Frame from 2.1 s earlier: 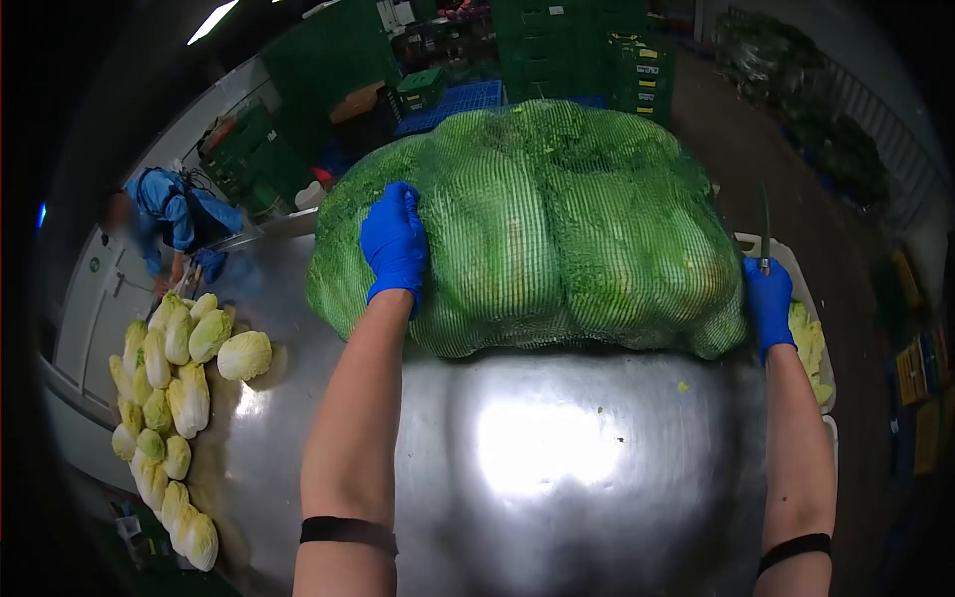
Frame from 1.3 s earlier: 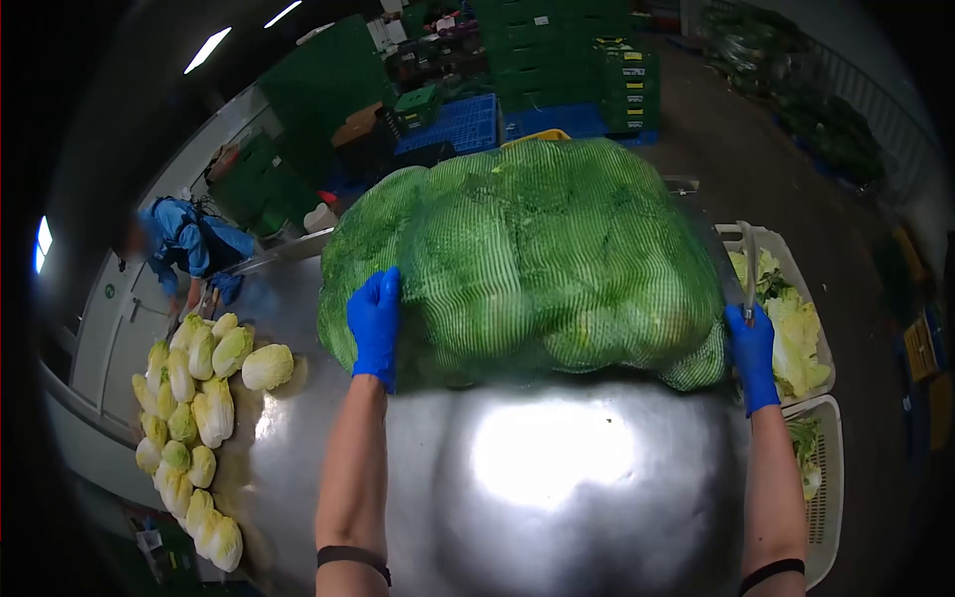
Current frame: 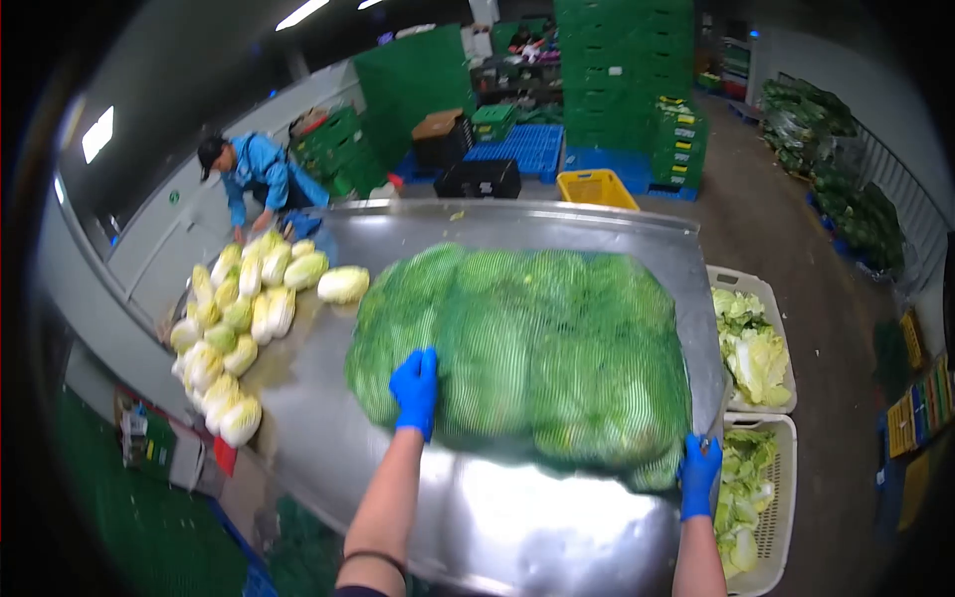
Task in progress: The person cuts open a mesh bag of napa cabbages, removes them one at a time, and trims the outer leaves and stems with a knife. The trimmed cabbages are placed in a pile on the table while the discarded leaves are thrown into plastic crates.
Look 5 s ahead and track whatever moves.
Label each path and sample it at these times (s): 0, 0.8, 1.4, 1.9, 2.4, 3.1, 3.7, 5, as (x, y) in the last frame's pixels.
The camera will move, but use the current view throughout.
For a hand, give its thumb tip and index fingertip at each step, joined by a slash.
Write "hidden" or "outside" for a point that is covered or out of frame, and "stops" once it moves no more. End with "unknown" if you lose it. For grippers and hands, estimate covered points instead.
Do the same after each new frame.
green mesh bag of napa cabbages: (522, 358) (503, 364) (479, 351) (479, 348) (489, 350) (506, 348) (532, 347) (601, 347)
curved knife with wooden handle: (700, 418) (558, 337) (424, 324) (361, 317) (424, 295) (478, 282) (491, 278) (741, 367)
left hand: (430, 352)/(428, 367) (350, 335)/(340, 332) (370, 316)/(370, 333) (349, 317)/(353, 320) (346, 321)/(350, 326) (479, 314)/(463, 313) (504, 312)/(499, 326) (688, 429)/(663, 409)
right hand: (692, 435)/(695, 442) (585, 347)/(590, 356) (377, 305)/(406, 298) (373, 312)/(396, 307) (437, 297)/(465, 291) (489, 282)/(518, 286) (505, 282)/(537, 286) (747, 379)/(759, 392)

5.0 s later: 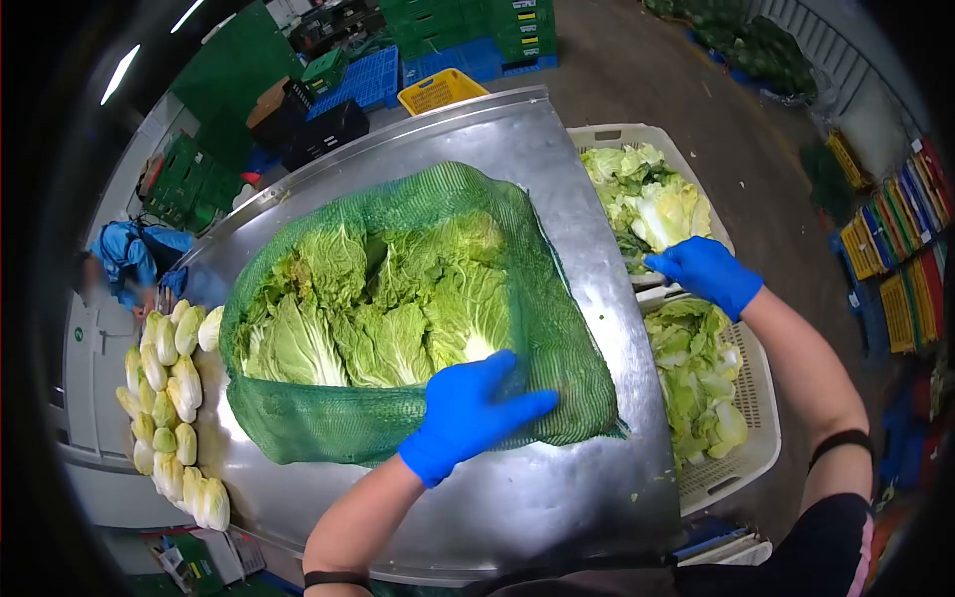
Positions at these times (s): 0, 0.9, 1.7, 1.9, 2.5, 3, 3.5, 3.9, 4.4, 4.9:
green mesh bag of napa cabbages: (410, 313) (404, 319) (375, 351) (368, 361) (389, 351) (403, 326) (375, 280) (383, 281) stops
curved knife with wooden handle: (636, 257) (609, 300) (535, 463) (505, 467) (616, 443) (652, 371) (584, 252) (468, 205) (516, 360) (698, 347)
large napa cabbage: (469, 306) (469, 306) (469, 306) (469, 306) (469, 306) (469, 306) (469, 306) (450, 284) (442, 439) (519, 493)
small leafy napa cabbage: hidden hidden hidden hidden hidden hidden hidden hidden (352, 412) (386, 450)
left hand: (553, 401)/(513, 374) (591, 449)/(563, 405) (491, 510)/(498, 508) (487, 512)/(496, 510) (436, 527)/(419, 508) (283, 429)/(271, 425) (242, 393)/(219, 382) (423, 242)/(389, 235) (402, 488)/(374, 448) (493, 500)/(438, 462)
right hand: (648, 272)/(674, 281) (637, 315)/(650, 326) (556, 485)/(575, 475) (545, 495)/(563, 485) (606, 468)/(604, 475) (610, 382)/(616, 405) (556, 285)/(563, 295) (465, 248)/(486, 228) (516, 418)/(499, 388) (646, 370)/(646, 357)

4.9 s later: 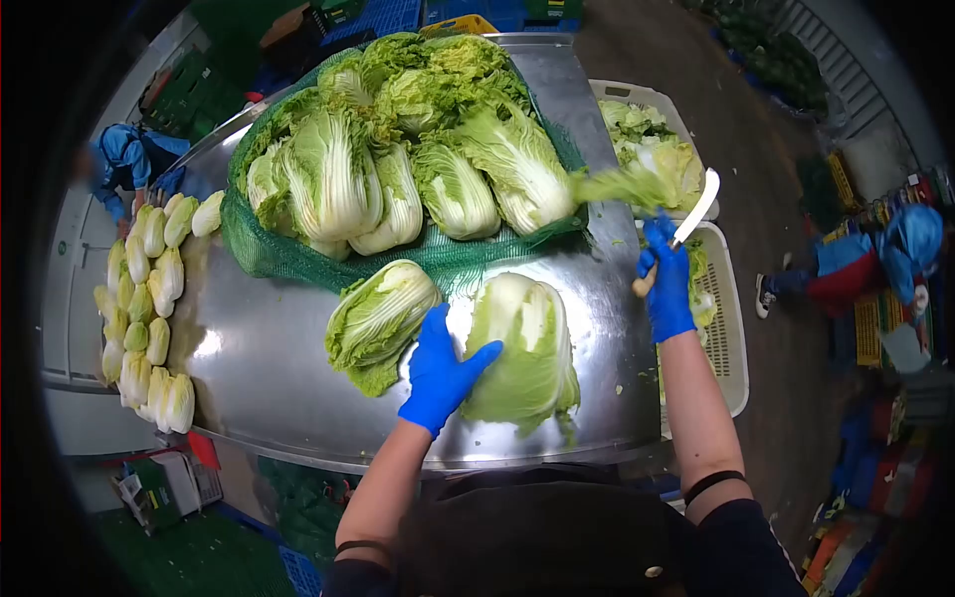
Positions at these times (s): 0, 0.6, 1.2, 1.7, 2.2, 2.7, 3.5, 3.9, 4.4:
curved knife with wooden handle: (689, 224) (595, 350) (581, 335) (640, 285) (555, 333) (547, 324) (575, 310) (622, 376) (512, 318)
large napa cabbage: (519, 348) (529, 378) (535, 382) (504, 357) (502, 338) (500, 343) (524, 335) (495, 359) (494, 372)
curved cabbage leaf with white rib: hidden hidden (551, 413) (616, 373) (603, 338) (603, 338) (672, 261) hidden hidden
left hand: (493, 350)/(441, 311) (519, 396)/(477, 348) (541, 399)/(510, 345) (545, 399)/(510, 334) (515, 371)/(489, 296) (507, 360)/(485, 290) (521, 383)/(507, 296) (495, 365)/(470, 316) (490, 392)/(473, 331)
right hand: (644, 237)/(644, 229) (563, 398)/(572, 384) (594, 377)/(602, 372) (620, 334)/(629, 304) (556, 358)/(562, 352) (557, 355)/(561, 346) (580, 349)/(583, 309) (612, 354)/(611, 334) (514, 370)/(512, 327)

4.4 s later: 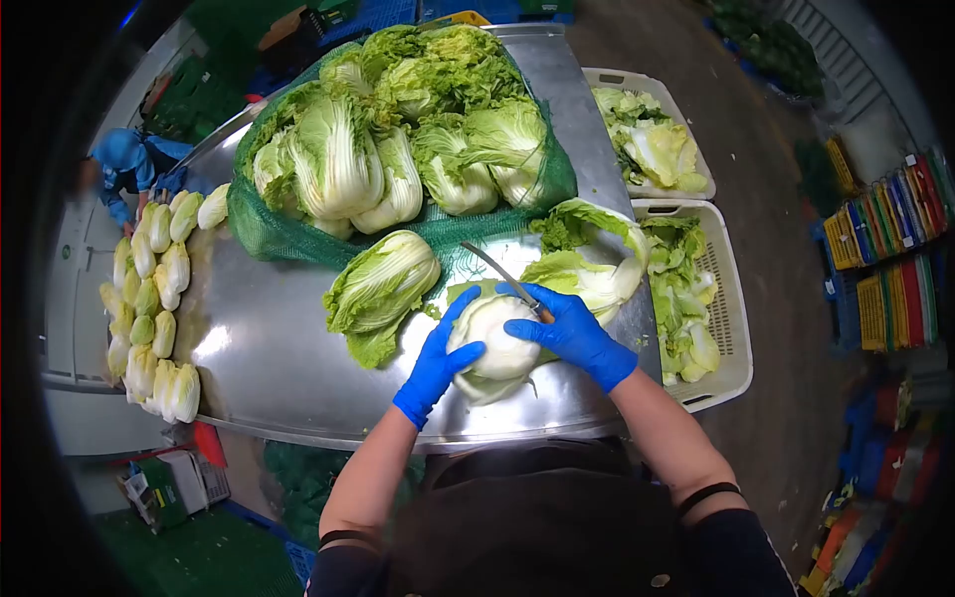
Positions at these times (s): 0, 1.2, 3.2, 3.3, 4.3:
curved knife with wooden handle: (509, 279) (471, 258) (506, 230) (505, 245) (590, 329)
large napa cabbage: (494, 340) (484, 327) (490, 317) (488, 330) (493, 328)
broad green cabbage leaf: (585, 278) hidden hidden hidden (652, 301)
left hand: (488, 348)/(471, 293) (511, 348)/(441, 309) (518, 361)/(431, 331) (514, 357)/(427, 342) (514, 354)/(480, 286)
right hand: (512, 330)/(510, 290) (483, 308)/(479, 295) (533, 282)/(514, 272) (514, 296)/(505, 286) (590, 332)/(590, 318)

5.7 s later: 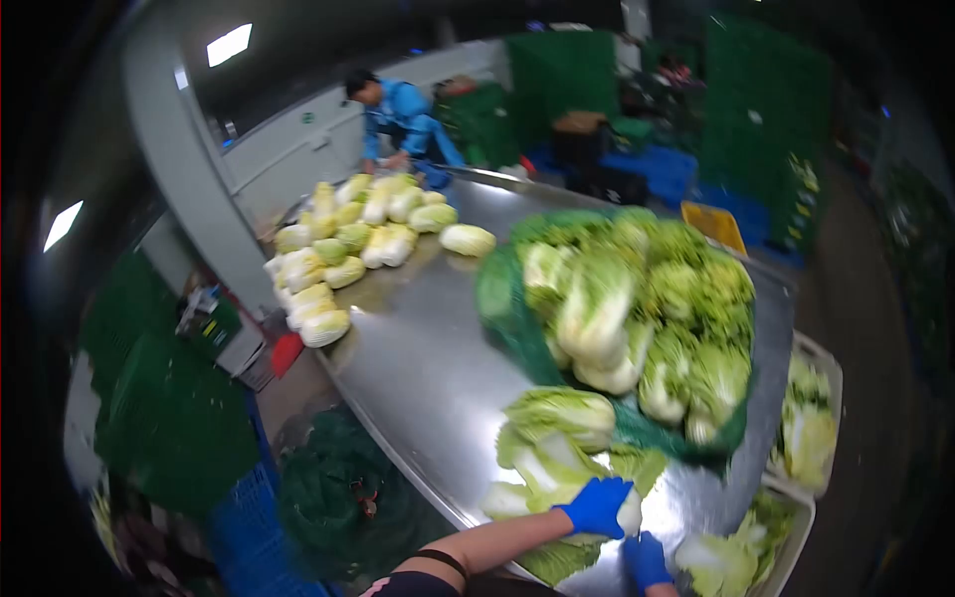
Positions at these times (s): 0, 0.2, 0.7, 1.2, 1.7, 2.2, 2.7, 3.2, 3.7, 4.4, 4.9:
curved knife with wooden handle: hidden (628, 545) (635, 506) (643, 453) (653, 459) (623, 508) (603, 495) (618, 498) (619, 491) (624, 498) (646, 497)
large napa cabbage: (621, 510) (618, 512) (594, 514) (593, 494) (589, 506) (575, 505) (564, 513) (568, 512) (575, 513) (582, 518) (609, 512)
left hand: (619, 530)/(630, 480) (621, 534)/(630, 486) (600, 539)/(584, 479) (584, 532)/(562, 471) (582, 539)/(564, 483) (573, 537)/(557, 476) (555, 539)/(558, 474) (562, 467)/(569, 456) (569, 545)/(564, 481) (566, 543)/(602, 483) (598, 540)/(612, 482)
right hand: (629, 539)/(635, 539) (631, 535)/(635, 536) (621, 538)/(641, 507) (619, 487)/(628, 478) (626, 487)/(630, 489) (617, 510)/(624, 492) (569, 533)/(594, 501) (579, 530)/(603, 502) (587, 524)/(604, 502) (594, 530)/(612, 500) (603, 528)/(641, 497)

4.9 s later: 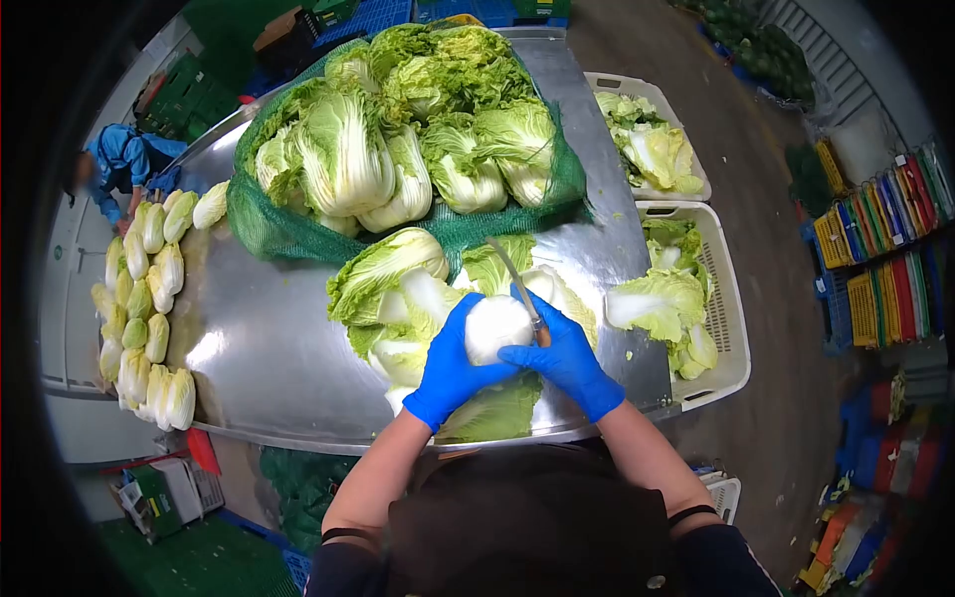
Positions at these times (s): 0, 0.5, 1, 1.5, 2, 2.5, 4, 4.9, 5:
curved knife with wooden handle: (521, 290) (534, 299) (529, 293) (556, 299) (547, 286) (645, 309) (607, 296) (588, 273) (599, 254)
large napa cabbage: (497, 331) (497, 340) (497, 339) (481, 345) (504, 348) (441, 334) (562, 347) (514, 383) (460, 377)
pale yellow cabbage leaf: hidden hidden hidden hidden hidden (593, 309) (672, 301) (672, 301) hidden
left hand: (514, 368)/(474, 301) (518, 364)/(468, 316) (522, 363)/(470, 317) (507, 375)/(452, 321) (535, 370)/(477, 325) (402, 370)/(378, 317) (558, 360)/(534, 300) (469, 367)/(496, 335) (394, 359)/(447, 328)
right hand: (503, 353)/(517, 293) (508, 362)/(525, 304) (513, 360)/(528, 321) (535, 318)/(551, 282) (529, 316)/(529, 312) (647, 283)/(638, 290) (600, 364)/(605, 291) (600, 328)/(577, 297) (619, 308)/(606, 271)

